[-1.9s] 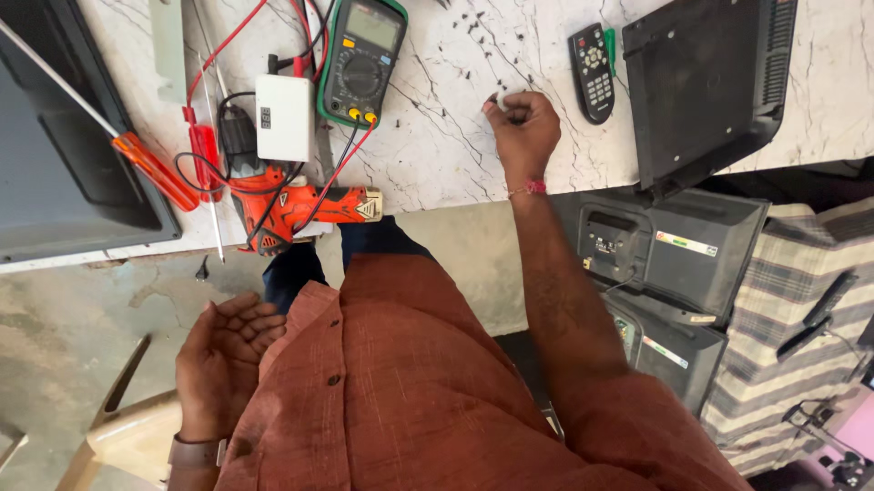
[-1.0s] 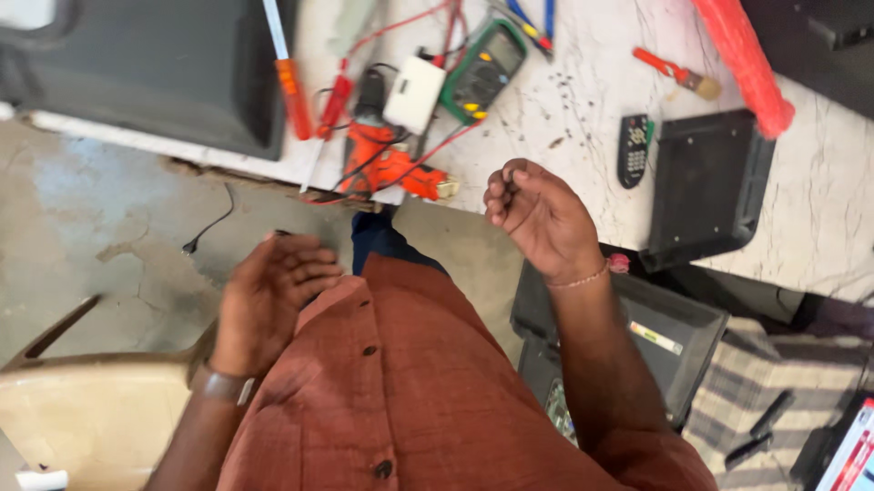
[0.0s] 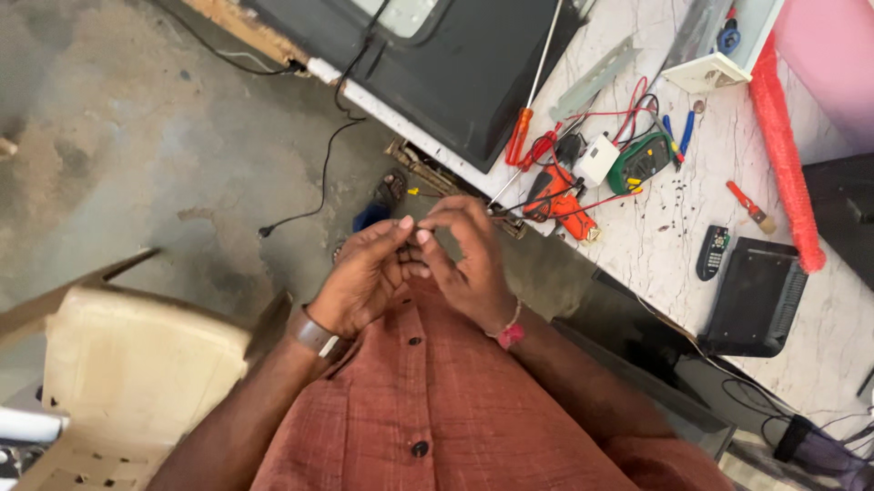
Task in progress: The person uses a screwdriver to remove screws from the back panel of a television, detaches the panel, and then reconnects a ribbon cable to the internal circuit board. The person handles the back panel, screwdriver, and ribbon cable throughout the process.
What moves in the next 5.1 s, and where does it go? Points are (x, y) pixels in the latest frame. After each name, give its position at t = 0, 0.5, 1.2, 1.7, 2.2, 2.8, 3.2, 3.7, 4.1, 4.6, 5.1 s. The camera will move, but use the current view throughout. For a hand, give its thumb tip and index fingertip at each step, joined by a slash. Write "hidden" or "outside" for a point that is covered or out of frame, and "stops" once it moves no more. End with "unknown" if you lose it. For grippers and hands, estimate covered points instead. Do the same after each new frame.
long screwdriver with orange-red handle: (534, 89) (534, 89) (570, 101) (603, 90) (612, 107) (636, 118) (658, 109) (686, 60) (688, 28) (679, 22) (676, 4)
left hand: (400, 221)/(415, 229) (413, 154)/(422, 155) (444, 76)/(453, 82) outside outside outside/(512, 3) outside/(536, 1) outside/(541, 4) outside outside outside
right hand: (422, 235)/(427, 223) (504, 157)/(512, 135) (551, 163)/(561, 155) (645, 201)/(664, 196) (653, 197)/(676, 190) (681, 188)/(708, 184) (719, 166)/(757, 178) (754, 106)/(753, 111) (759, 69)/(745, 75) (753, 59)/(742, 65) (739, 45)/(738, 34)

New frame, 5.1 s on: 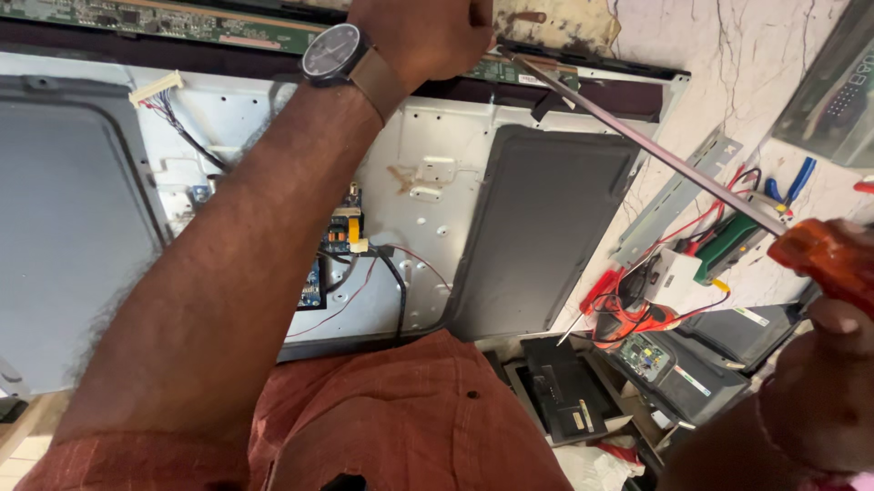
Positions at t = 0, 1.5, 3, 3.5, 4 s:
long screwdriver with orange-red handle: (731, 199) (700, 143) (666, 156) (674, 140) (681, 134)
left hand: (483, 37)/(478, 32) (477, 27)/(477, 20) (473, 9)/(475, 0) outside outside
right hand: (831, 287)/(838, 254) (810, 252)/(824, 219) (719, 211)/(771, 182) (730, 184)/(793, 157) (735, 172)/(819, 156)

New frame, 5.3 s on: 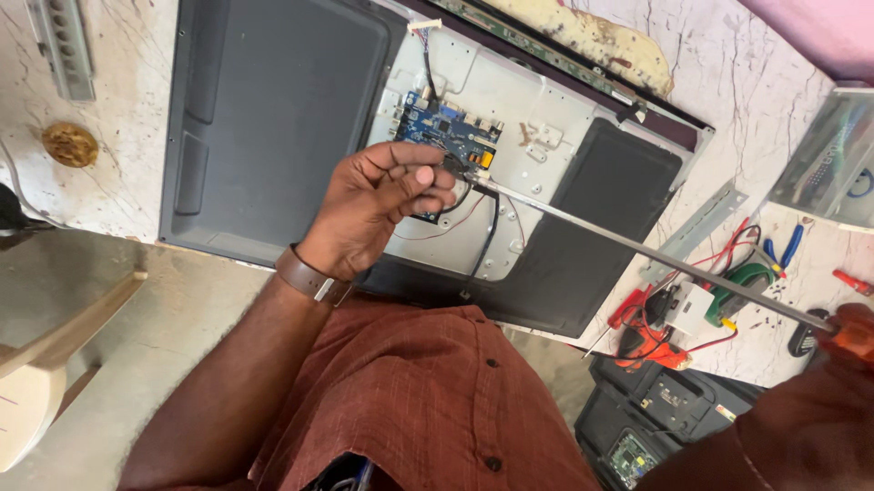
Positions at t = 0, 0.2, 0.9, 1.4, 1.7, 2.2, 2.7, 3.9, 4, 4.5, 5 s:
long screwdriver with orange-red handle: (710, 278) (704, 284) (691, 265) (684, 246) (680, 237) (652, 137) (529, 59) (469, 10) (456, 8) outside outside
left hand: (423, 170)/(438, 156) (419, 165)/(428, 167) (420, 144)/(441, 149) (415, 128)/(439, 131) (414, 112)/(439, 114) (431, 44)/(460, 42) (428, 26)/(456, 27) (417, 12)/(448, 10) (418, 12)/(449, 9) (423, 10)/(457, 6) (408, 121)/(433, 95)
right hand: (857, 372)/(834, 340) (864, 377)/(832, 339) (872, 353)/(834, 316) (860, 339)/(831, 294) (853, 331)/(812, 294) (771, 225)/(785, 201) (587, 83)/(645, 60) (528, 22)/(548, 31) (502, 43)/(540, 17) (604, 34)/outside (506, 7)/outside

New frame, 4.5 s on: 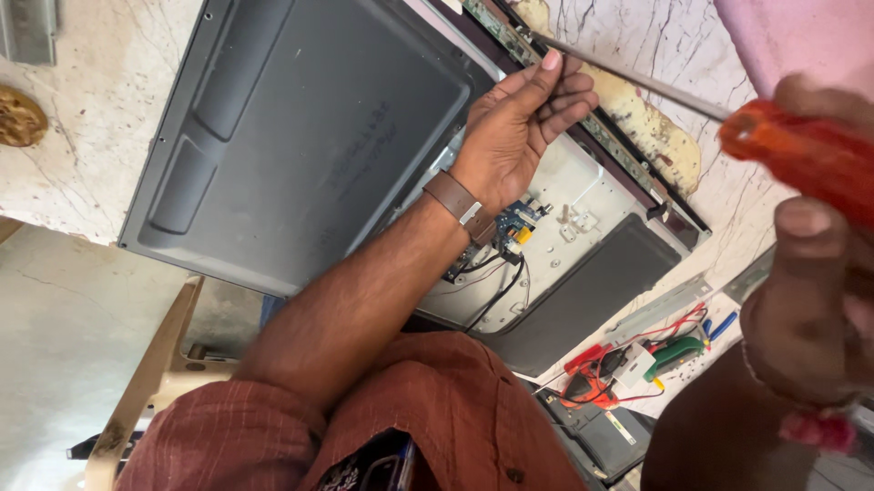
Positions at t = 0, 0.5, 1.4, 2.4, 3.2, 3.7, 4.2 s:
long screwdriver with orange-red handle: (710, 109) (725, 101) (760, 34) (671, 24) (640, 21) hidden hidden
left hand: (548, 61)/(574, 68) (505, 166)/(537, 149) (405, 268)/(428, 241) (392, 274)/(393, 268) (396, 263)/(407, 245) stops
right hand: (776, 196)/(803, 154) (749, 164)/(829, 124) (809, 69)/outside (810, 57)/(835, 63) (826, 49)/(868, 58) unknown

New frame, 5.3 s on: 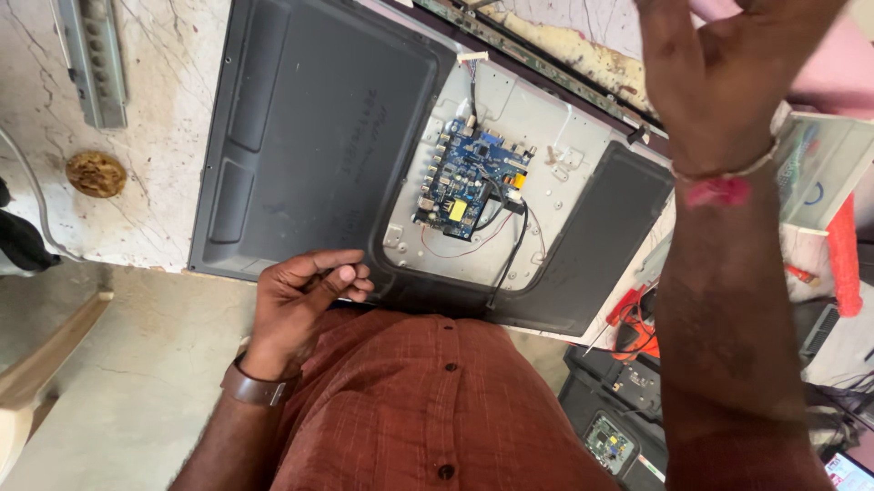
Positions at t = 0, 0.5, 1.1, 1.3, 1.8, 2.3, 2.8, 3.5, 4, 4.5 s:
long screwdriver with orange-red handle: (481, 4) (482, 1) outside outside (618, 30) (562, 299) (577, 297) (498, 127) (387, 66) (300, 40)
left hand: (349, 270)/(358, 252) (347, 268)/(355, 254) (344, 268)/(352, 256) (340, 269)/(350, 259) (301, 260)/(322, 255) (263, 271)/(287, 266) (299, 251)/(321, 244) (277, 60)/(297, 49) (263, 48)/(287, 39) (256, 45)/(283, 35)
right hand: outside outside outside/(686, 1) outside (692, 33)/outside (688, 357)/(797, 326) (689, 356)/(800, 334) (593, 177)/(738, 140) (463, 87)/(567, 27) (371, 53)/outside

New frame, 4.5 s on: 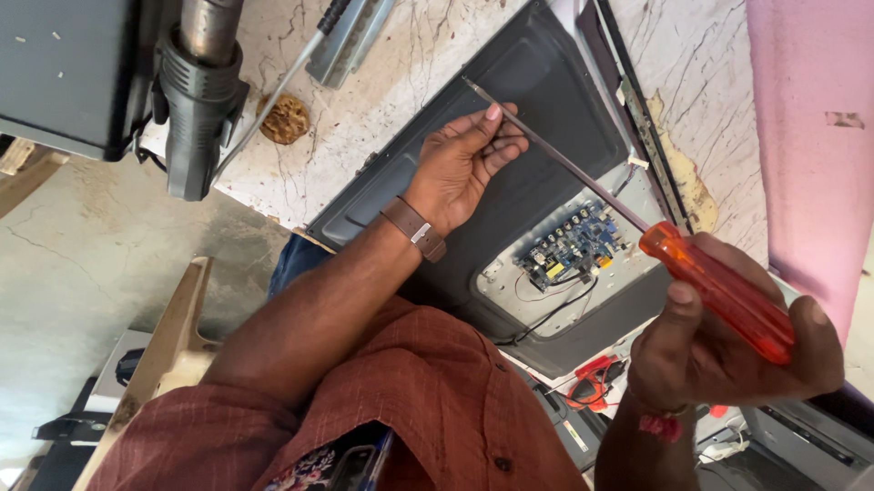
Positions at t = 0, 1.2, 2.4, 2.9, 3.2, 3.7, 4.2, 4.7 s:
long screwdriver with orange-red handle: (635, 222) (590, 243) (592, 132) (558, 256) (547, 257) (560, 232) (557, 248) (544, 269)
left hand: (491, 112)/(513, 113) (404, 247)/(425, 224) (363, 384)/(398, 372) (359, 403)/(418, 376) (361, 407)/(412, 375) (376, 401)/(407, 374) (372, 373)/(401, 368) (362, 365)/(389, 365)
right hand: (698, 276)/(808, 309) (615, 274)/(774, 290) (627, 108)/(656, 121) (594, 245)/(660, 225) (579, 243)/(664, 239) (590, 219)/(649, 193) (573, 230)/(612, 231) (571, 259)/(607, 245)

